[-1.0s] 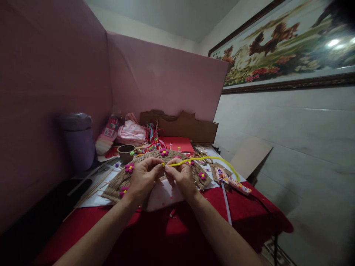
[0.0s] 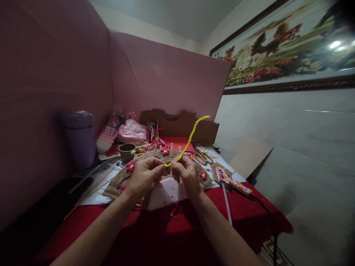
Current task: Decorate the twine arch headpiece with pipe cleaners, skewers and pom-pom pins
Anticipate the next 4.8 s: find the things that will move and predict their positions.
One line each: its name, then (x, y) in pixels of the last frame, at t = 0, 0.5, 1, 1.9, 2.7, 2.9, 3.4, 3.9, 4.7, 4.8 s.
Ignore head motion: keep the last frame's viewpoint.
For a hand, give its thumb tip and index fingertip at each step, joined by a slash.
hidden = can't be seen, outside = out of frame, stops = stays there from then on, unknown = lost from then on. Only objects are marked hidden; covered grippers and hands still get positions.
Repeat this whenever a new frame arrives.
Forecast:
yellow pipe cleaner: (189, 141) (186, 167) (188, 160) (193, 170) (198, 159) (198, 161) (198, 162) (198, 164) (203, 164) (203, 164)
left hand: (169, 166)/(167, 168) (163, 173)/(166, 176) (171, 167)/(167, 171) (165, 168)/(167, 170) (170, 169)/(170, 172) (170, 167)/(169, 169) (171, 166)/(169, 166) (167, 168)/(171, 169) (165, 169)/(171, 172) (165, 169)/(170, 172)
right hand: (172, 161)/(174, 165) (164, 171)/(165, 175) (170, 164)/(172, 167) (166, 167)/(168, 172) (170, 163)/(173, 168) (170, 164)/(172, 168) (170, 162)/(173, 166) (169, 164)/(172, 168) stops

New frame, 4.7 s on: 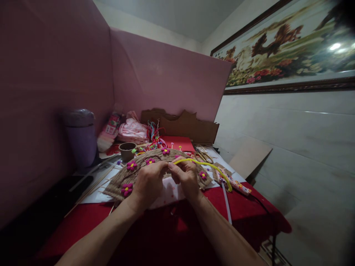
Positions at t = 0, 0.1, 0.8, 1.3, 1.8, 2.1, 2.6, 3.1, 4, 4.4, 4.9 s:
yellow pipe cleaner: (204, 163) (203, 163) (201, 165) (200, 162) (201, 151) (204, 155) (200, 149) (204, 155) (195, 159) stops
left hand: (166, 169)/(171, 171) (166, 169)/(171, 171) (168, 165)/(168, 166) (170, 166)/(169, 170) (172, 165)/(171, 174) (173, 164)/(170, 171) (172, 166)/(170, 170) (172, 166)/(170, 166) (168, 162)/(165, 163) stops

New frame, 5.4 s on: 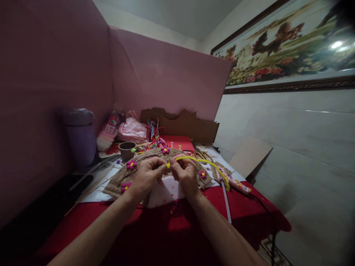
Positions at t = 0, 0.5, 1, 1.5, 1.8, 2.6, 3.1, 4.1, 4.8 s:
yellow pipe cleaner: (202, 160) (203, 163) (200, 170) (195, 156) (200, 162) (200, 158) (197, 146) (197, 146) (191, 143)

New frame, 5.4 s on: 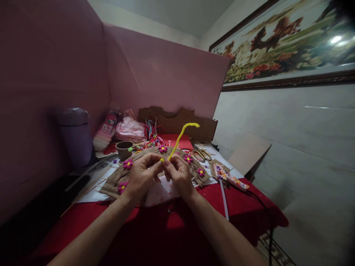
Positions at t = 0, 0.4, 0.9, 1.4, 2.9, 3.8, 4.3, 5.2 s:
yellow pipe cleaner: (179, 137) (176, 135) (187, 147) (159, 134) (139, 139) (134, 129) (140, 127) (128, 120)
small wooden skewer with yellow tip: (162, 163) (162, 164) (163, 163) hidden hidden (155, 152) (155, 151) (157, 147)
gold-handled scissors: (201, 153) (201, 153) (201, 153) (201, 153) (201, 153) (198, 148) (216, 141) (201, 169)
left hand: (165, 161)/(164, 161) (167, 163)/(164, 162) (168, 163)/(167, 162) (159, 166)/(163, 168) (156, 153)/(153, 150) (156, 151)/(152, 151) (155, 151)/(152, 150) (157, 148)/(154, 145)
right hand: (165, 160)/(168, 169) (167, 159)/(170, 168) (167, 159)/(170, 166) (161, 165)/(165, 172) (225, 135)/(218, 141) (198, 149)/(200, 147) (216, 149)/(218, 143) (200, 186)/(195, 167)

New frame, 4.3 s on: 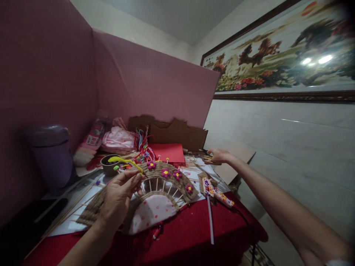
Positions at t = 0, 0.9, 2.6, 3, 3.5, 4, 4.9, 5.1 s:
yellow pipe cleaner: (125, 160) (117, 160) (140, 127) (156, 139) (154, 151) stops
small wooden skewer with yellow tip: (143, 175) (144, 171) (151, 151) (148, 154) (143, 164) (146, 181) (176, 206) (197, 207)
gold-handled scissors: (205, 157) (189, 193) (167, 167) (177, 152) (176, 155) (176, 161) (180, 160) (180, 160)
floral-patterned hot glue gun: (214, 191) (214, 191) (214, 191) (214, 191) (214, 191) (214, 191) (213, 189) (214, 182)
left hand: (143, 176)/(139, 173) (144, 173)/(141, 169) (150, 150)/(148, 147) (147, 154)/(149, 151) (147, 164)/(144, 162) (148, 180)/(146, 177) (180, 206)/(176, 205) (202, 207)/(196, 206)
right hand: (205, 164)/(207, 156) (188, 211)/(183, 189) (159, 177)/(169, 171) (172, 158)/(180, 155) (178, 158)/(180, 155) (181, 160)/(181, 157) (215, 195)/(214, 189) (216, 188)/(216, 186)

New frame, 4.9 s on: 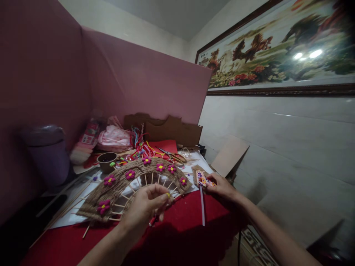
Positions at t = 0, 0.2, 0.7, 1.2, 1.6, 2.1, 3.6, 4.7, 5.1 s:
small wooden skewer with yellow tip: (168, 195) (187, 195) (181, 178) (180, 177) (180, 176) (179, 175) (181, 177) (180, 176) (176, 173)
floral-patterned hot glue gun: (205, 181) (207, 174) (224, 167) (217, 162) (206, 165) (203, 169) (202, 173) (205, 172) (205, 171)
small brown cardboard scrap: (197, 174) (197, 174) (208, 176) (200, 174) (196, 176) (196, 180) (199, 169) (199, 177) (199, 179)
left hand: (171, 194)/(168, 194) (191, 195)/(186, 194) (184, 178)/(179, 177) (177, 170)/(173, 169) (177, 168)/(174, 167) (182, 175)/(179, 174) (184, 176)/(180, 177) (182, 177)/(179, 176) (178, 178)/(175, 174)
right hand: (207, 186)/(206, 181) (208, 180)/(208, 178) (219, 170)/(217, 174) (213, 165)/(208, 168) (203, 170)/(199, 176) (204, 182)/(202, 183) (201, 185)/(199, 186) unknown

